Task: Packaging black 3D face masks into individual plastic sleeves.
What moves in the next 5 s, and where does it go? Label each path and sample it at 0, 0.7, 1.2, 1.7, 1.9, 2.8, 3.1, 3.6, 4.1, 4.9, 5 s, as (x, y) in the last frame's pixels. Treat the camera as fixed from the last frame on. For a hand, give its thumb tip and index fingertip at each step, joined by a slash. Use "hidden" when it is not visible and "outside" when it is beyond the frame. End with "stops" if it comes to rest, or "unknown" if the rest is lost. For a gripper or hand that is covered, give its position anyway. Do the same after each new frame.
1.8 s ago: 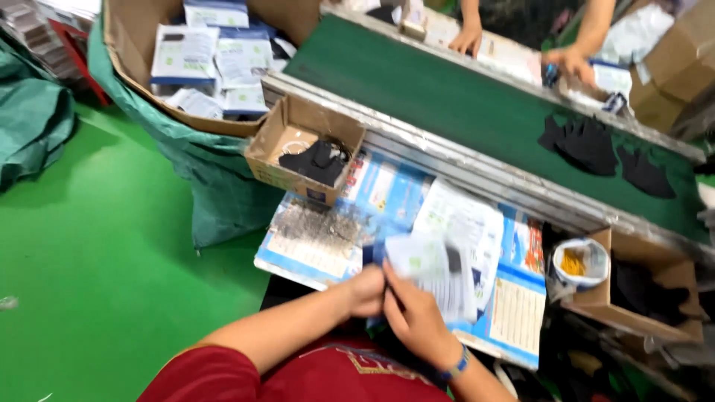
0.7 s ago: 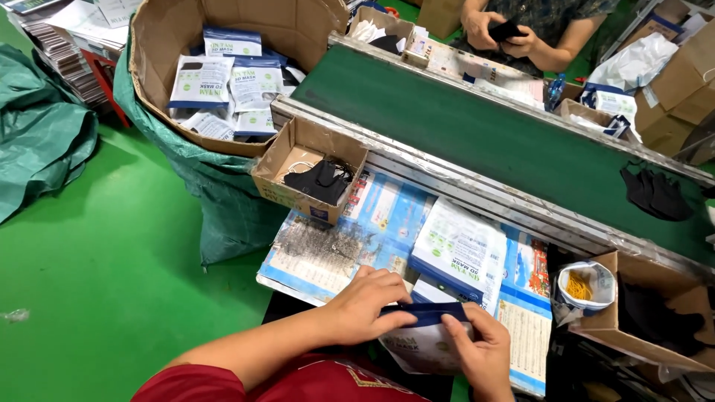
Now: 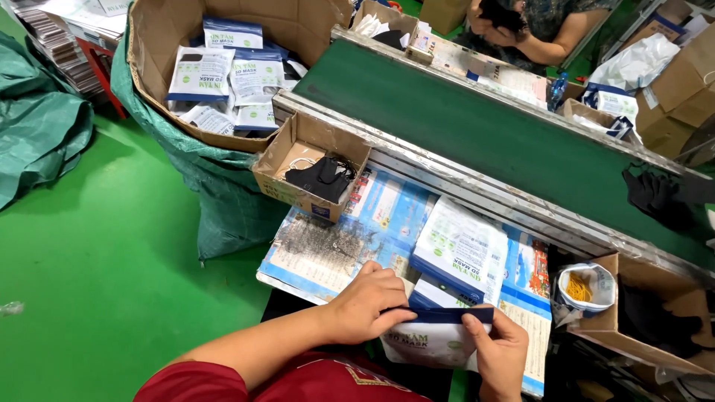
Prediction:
white and blue plastic mask sleeve: (436, 335) (431, 333) (445, 342) (386, 147) (315, 49) hidden hidden hidden hidden hidden hidden
bunch of black face masks: hidden hidden hidden hidden (581, 160) (581, 160) (581, 160) (496, 131) (449, 131) (421, 210) (403, 240)
left hand: (409, 320)/(398, 313) (411, 322)/(411, 316) (405, 337)/(397, 327) (353, 185)/(359, 188) (363, 200)/(374, 181) (348, 257)/(346, 235) (347, 261)/(347, 239) (346, 259)/(348, 238) (417, 167)/(404, 149) (412, 223)/(406, 174) (387, 260)/(380, 196)
right hand: (466, 318)/(467, 315) (433, 328)/(436, 324) (472, 330)/(472, 326) (573, 310)/(550, 310) (536, 301)/(523, 297) (499, 289)/(502, 280) (545, 217)/(577, 205) (496, 152)/(509, 153) (460, 150)/(478, 140) (426, 246)/(421, 234) (408, 276)/(404, 259)

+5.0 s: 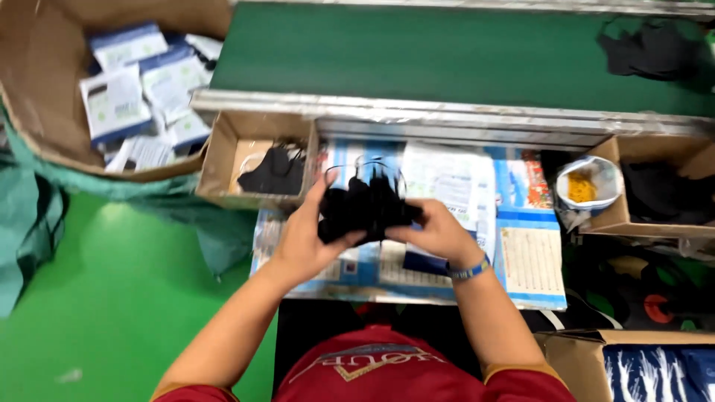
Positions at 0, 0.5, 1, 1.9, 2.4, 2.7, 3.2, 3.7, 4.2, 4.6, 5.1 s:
white and blue plastic mask sleeve: (447, 181) (447, 181) (447, 181) (447, 181) (449, 195) (453, 192) (447, 193) (444, 207) (432, 245) (456, 235) (401, 292)
bunch of black face masks: (366, 208) (338, 267) (344, 274) (356, 280) (435, 309) (434, 313) (412, 270) (382, 250) (397, 259) (381, 277) hidden
left hand: (358, 233)/(325, 169) (333, 282)/(319, 242) (342, 281)/(334, 245) (361, 291)/(366, 271) (437, 305)/(438, 287) (441, 303)/(446, 286) (410, 261)/(425, 245) (386, 232)/(386, 214) (386, 250)/(398, 227) (388, 262)/(394, 241) (408, 322)/(417, 311)
right hand: (392, 235)/(384, 218) (365, 279)/(355, 261) (349, 284)/(351, 247) (458, 248)/(453, 235) (453, 241)/(455, 235) (453, 228)/(449, 220) (451, 216)/(436, 208) (414, 236)/(411, 210) (434, 228)/(425, 216) (396, 257)/(394, 229) (379, 350)/(363, 328)

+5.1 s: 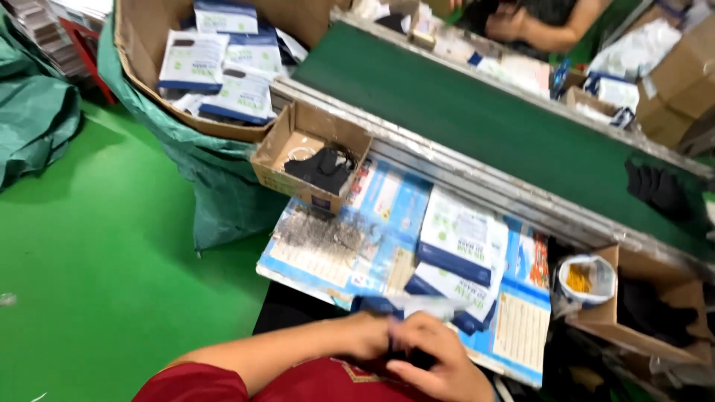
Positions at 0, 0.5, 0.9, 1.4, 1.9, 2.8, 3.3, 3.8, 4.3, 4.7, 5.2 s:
white and blue plastic mask sleeve: (411, 313) (411, 331) (417, 336) (430, 335) (331, 92) (257, 43) (257, 43) (257, 43) (257, 43) (257, 43) hidden
bunch of black face masks: hidden hidden hidden (661, 184) (661, 184) (661, 184) (661, 184) (467, 100) (484, 96) (461, 154) (358, 255)
left hand: (410, 343)/(417, 337) (409, 319)/(411, 303) (413, 321)/(407, 312) (409, 322)/(394, 316) (311, 183)/(321, 190) (435, 246)/(439, 219) (401, 227)/(403, 203) (409, 212)/(411, 194) (455, 121)/(430, 111) (430, 180)/(420, 131) (349, 274)/(342, 222)
right hand: (391, 352)/(385, 326) (420, 319)/(421, 307) (440, 321)/(436, 315) (457, 321)/(455, 316) (526, 284)/(527, 276) (503, 275)/(511, 266) (579, 172)/(609, 169) (466, 134)/(470, 132) (460, 135)/(477, 129) (461, 190)/(452, 180) (364, 272)/(366, 255)

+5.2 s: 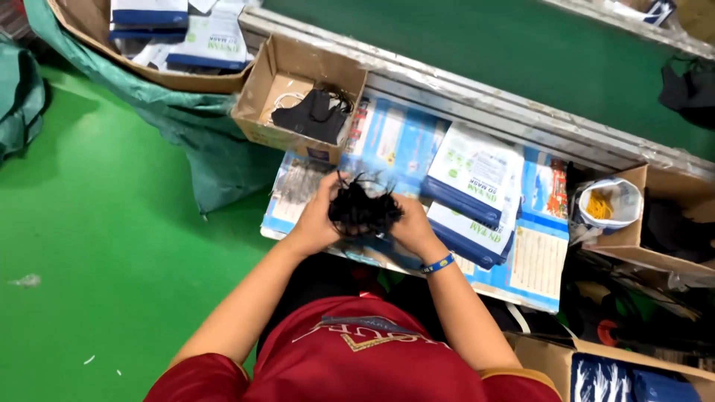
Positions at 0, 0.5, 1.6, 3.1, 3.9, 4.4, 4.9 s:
white and blue plastic mask sleeve: (473, 173) (473, 173) (487, 166) (499, 165) (489, 183) (475, 195) (428, 226)
bunch of black face masks: (363, 208) (374, 213) (448, 249) (430, 184) (420, 209) (418, 223) hidden
left hand: (358, 223)/(344, 167) (367, 236)/(360, 191) (444, 247)/(453, 212) (411, 168)/(421, 146) (424, 193)/(429, 186) (427, 214)/(427, 194) (415, 241)/(431, 229)
right hand: (373, 219)/(375, 200) (381, 229)/(396, 212) (480, 201)/(483, 200) (492, 176)/(489, 155) (444, 206)/(454, 174) (446, 210)/(446, 182) (397, 269)/(392, 241)

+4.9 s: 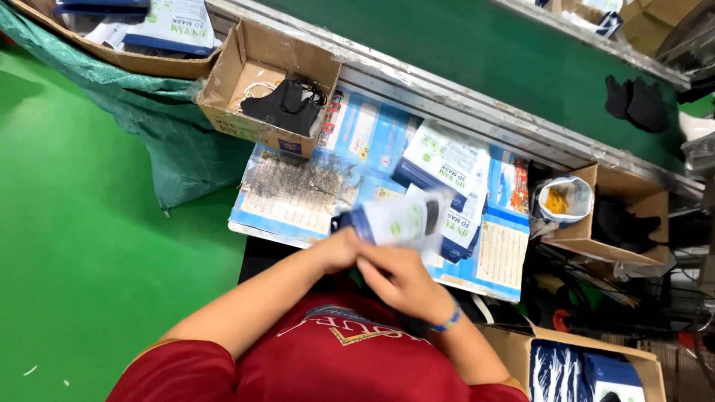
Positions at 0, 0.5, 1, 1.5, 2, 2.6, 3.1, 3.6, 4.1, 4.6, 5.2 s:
white and blue plastic mask sleeve: (397, 221) (408, 266) (408, 251) (413, 259) (417, 267) (303, 98) outside stops
white and blue plastic mask sleeve: (441, 162) (441, 162) (441, 162) (441, 162) (441, 162) (441, 162) (469, 162) (456, 188) stops
bunch of black face masks: hidden hidden hidden hidden (653, 86) (653, 86) (653, 86) (653, 86) (595, 27) outside outside
stack of white and blue plastic sleeves: (445, 174) (445, 174) (445, 174) (445, 174) (445, 174) (445, 174) (461, 173) stops
left hand: (385, 235)/(400, 224) (393, 272)/(392, 260) (406, 244)/(407, 229) (392, 252)/(386, 246) (406, 260)/(394, 251) (365, 168)/(363, 156) (419, 160)/(419, 139) (371, 170)/(370, 148) (357, 172)/(356, 148) (393, 102)/(385, 88) (451, 40)/(437, 4)
right hand: (369, 261)/(364, 233) (413, 261)/(410, 247) (421, 239)/(422, 236) (437, 242)/(436, 243) (442, 254)/(436, 249) (486, 212)/(497, 202) (479, 210)/(492, 201) (544, 194)/(540, 176) (575, 63)/(588, 68) (474, 45)/(484, 41) (488, 45)/(495, 32)

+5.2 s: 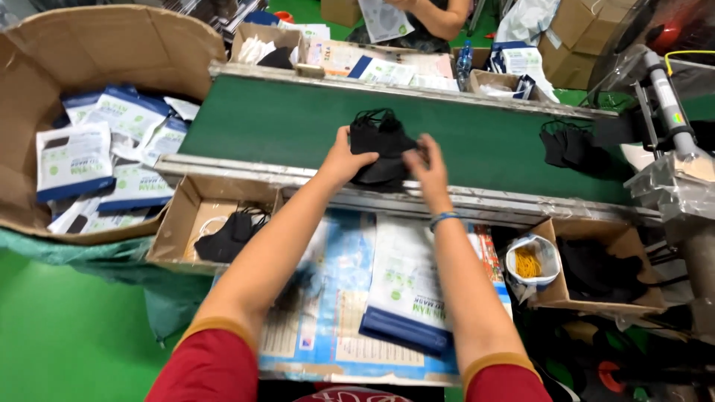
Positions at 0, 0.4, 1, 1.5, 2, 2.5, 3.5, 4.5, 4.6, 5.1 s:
white and blue plastic mask sleeve: (409, 295) (409, 295) (409, 295) (409, 295) (409, 295) (424, 327) (394, 344) outside outside outside
bunch of black face masks: (381, 150) (285, 367) outside outside outside outside outside hidden hidden hidden
left hand: (375, 161)/(356, 134) (313, 332)/(298, 266) (302, 362)/(297, 320) outside/(302, 345) (344, 400)/(346, 369) outside/(404, 395) (353, 362)/(365, 348) outside outside/(353, 401) outside
right hand: (407, 160)/(413, 144) (341, 335)/(337, 305) (316, 366)/(317, 335) (329, 385)/(326, 361) (426, 371)/(421, 353) (410, 348)/(396, 334) (362, 375)/(357, 343) outside outside (413, 400)/outside

